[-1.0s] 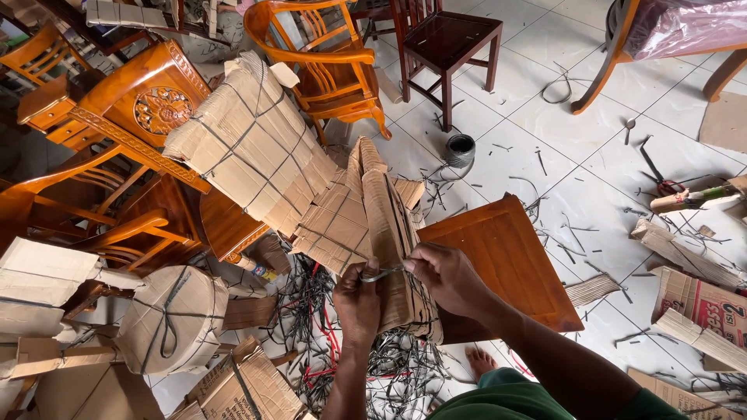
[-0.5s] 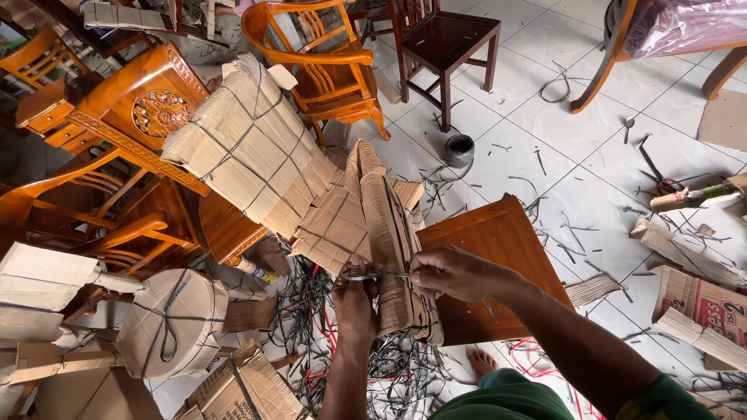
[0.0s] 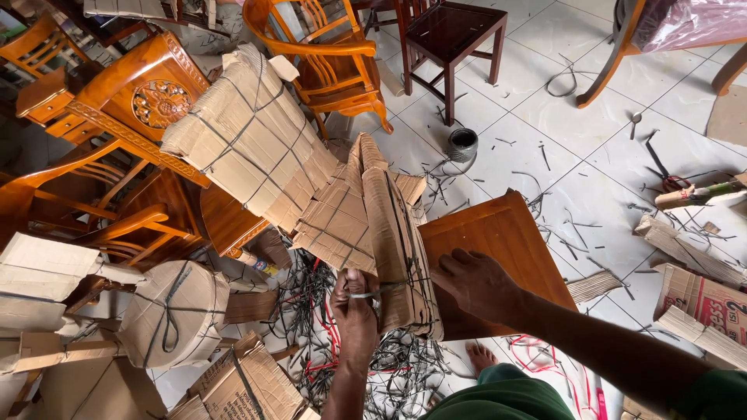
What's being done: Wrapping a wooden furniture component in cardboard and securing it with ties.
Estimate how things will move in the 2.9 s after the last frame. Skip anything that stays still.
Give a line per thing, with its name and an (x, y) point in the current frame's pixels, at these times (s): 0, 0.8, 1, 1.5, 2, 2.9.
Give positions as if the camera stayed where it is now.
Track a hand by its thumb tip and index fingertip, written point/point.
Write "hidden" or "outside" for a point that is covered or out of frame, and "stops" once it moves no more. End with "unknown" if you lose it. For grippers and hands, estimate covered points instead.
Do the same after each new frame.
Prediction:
gray plastic tie string: (371, 295) (401, 252) (462, 235) (411, 271) (404, 281) (413, 285)
left hand: (353, 274)/(371, 292) (392, 223)/(405, 253) (443, 195)/(446, 217) (406, 266)/(411, 248) (384, 279)/(393, 288) (403, 283)/(402, 290)
right hand: (453, 275)/(441, 273) (446, 290)/(441, 296) (430, 283)/(430, 295) (425, 264)/(422, 279) (432, 263)/(422, 273) (435, 285)/(428, 293)

